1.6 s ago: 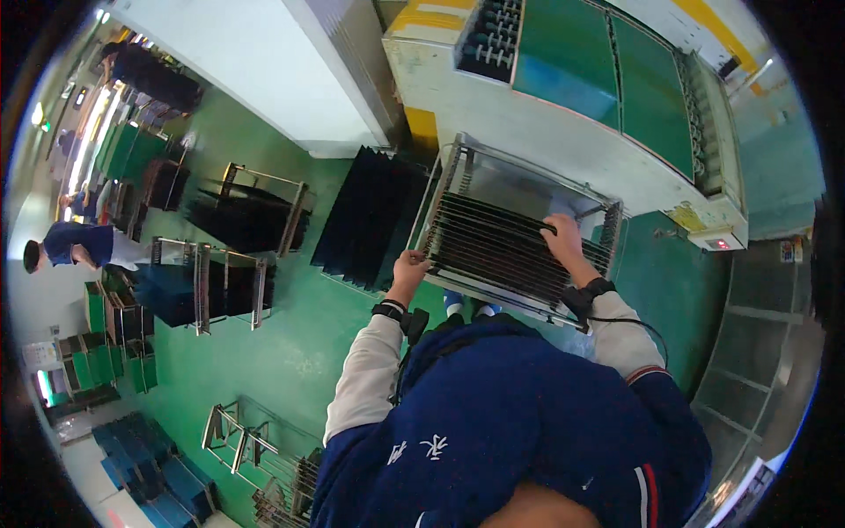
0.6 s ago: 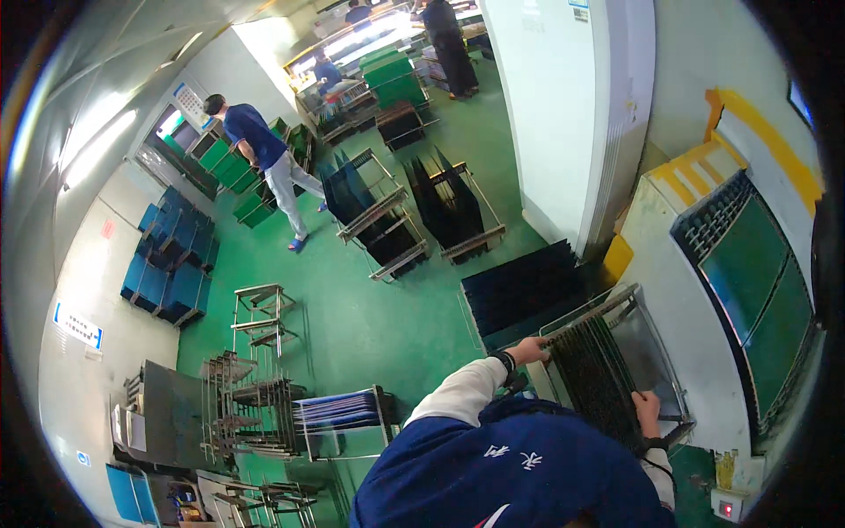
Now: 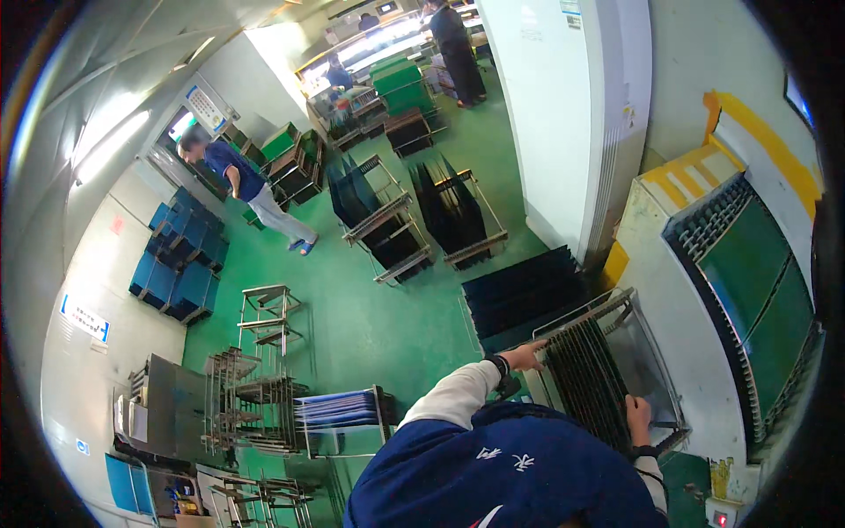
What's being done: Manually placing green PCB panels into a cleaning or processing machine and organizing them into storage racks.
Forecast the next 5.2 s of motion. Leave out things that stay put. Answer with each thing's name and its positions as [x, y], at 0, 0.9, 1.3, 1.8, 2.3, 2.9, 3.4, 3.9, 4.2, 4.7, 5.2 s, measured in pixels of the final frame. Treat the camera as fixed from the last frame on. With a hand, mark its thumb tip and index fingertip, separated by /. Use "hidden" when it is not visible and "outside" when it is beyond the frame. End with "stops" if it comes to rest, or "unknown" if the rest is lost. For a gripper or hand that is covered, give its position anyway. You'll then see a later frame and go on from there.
left hand: [542, 370]/[547, 340] [542, 380]/[553, 343] [549, 357]/[553, 342] stops

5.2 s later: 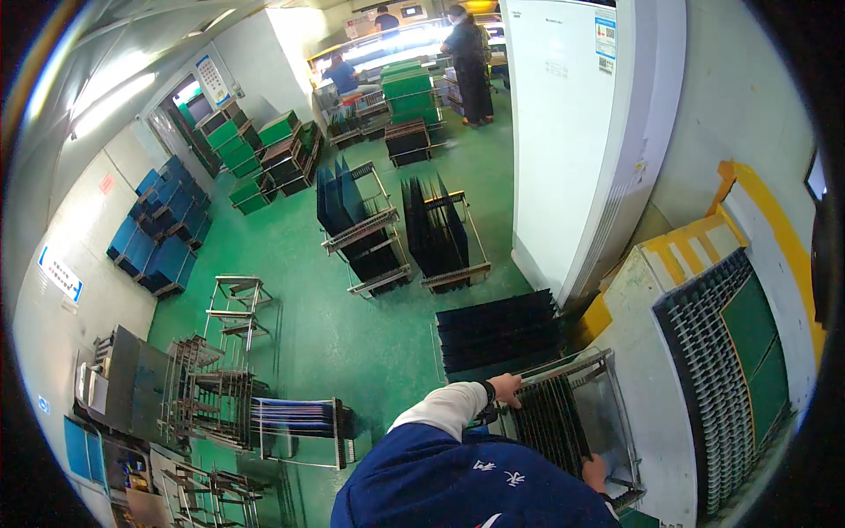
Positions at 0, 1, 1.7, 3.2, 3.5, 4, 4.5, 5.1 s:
green PCB panel: hidden hidden hidden [690, 397] [642, 421] [628, 403] [663, 412] [671, 379]
green PCB panel: hidden hidden hidden hidden hidden [653, 423] [691, 445] [713, 481]
left hand: [518, 408]/[515, 386] [518, 407]/[515, 386] [519, 407]/[515, 386] [536, 402]/[530, 384] [552, 402]/[552, 410] [531, 405]/[538, 402] [587, 396]/[595, 394] [600, 369]/[605, 368]
right hand: [584, 458]/[588, 457] [584, 458]/[587, 459] [583, 460]/[587, 458] [691, 456]/[693, 447] [661, 446]/[657, 436] [631, 453]/[623, 442] [626, 486]/[623, 472] [655, 527]/[655, 516]

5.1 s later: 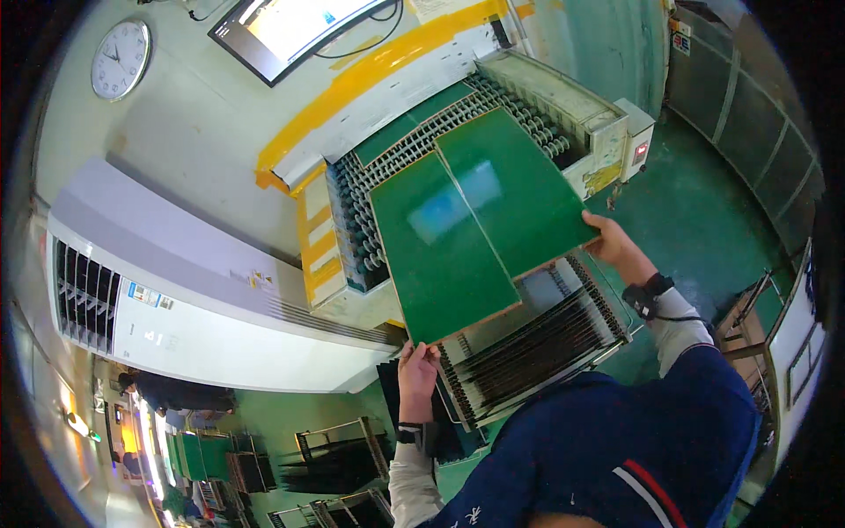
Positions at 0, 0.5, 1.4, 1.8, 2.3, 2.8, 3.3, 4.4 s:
green PCB panel: [438, 248] [430, 222] [424, 199] [420, 198] [408, 201] stops
green PCB panel: [518, 189] [516, 162] [504, 142] [500, 140] [438, 163] stops
left hand: [421, 345]/[420, 340] [415, 311]/[415, 306] [412, 287]/[412, 284] [409, 297]/[410, 297] [437, 395]/[437, 392] [464, 421]/[462, 420] [472, 418]/[467, 418] [474, 405]/[468, 409]
right hand: [586, 213]/[574, 219] [573, 208]/[566, 214] [562, 184]/[556, 189] [560, 179]/[558, 190] [547, 279]/[548, 282] [534, 330]/[544, 319] [530, 322]/[542, 314] [534, 308]/[544, 306]

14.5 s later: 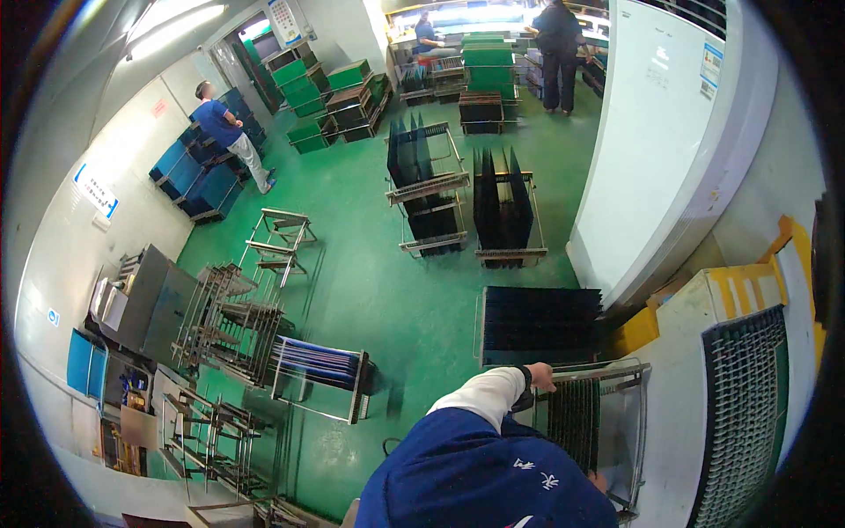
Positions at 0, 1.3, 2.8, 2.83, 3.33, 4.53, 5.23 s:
green PCB panel: hidden [604, 434] [672, 414] [674, 411] [727, 384] hidden [758, 385]
green PCB panel: hidden [610, 435] [696, 463] [699, 465] [733, 486] [747, 477] [754, 468]
left hand: [553, 391]/[546, 385] [552, 389]/[547, 378] [609, 393]/[611, 396] [615, 389]/[617, 392] [698, 370]/[705, 358] unknown
right hand: [591, 474]/[591, 478] [613, 487]/[616, 492] [695, 488]/[691, 477] [700, 491]/[696, 482] [689, 510]/[702, 513] [703, 498]/[713, 504] [706, 499]/[717, 502]

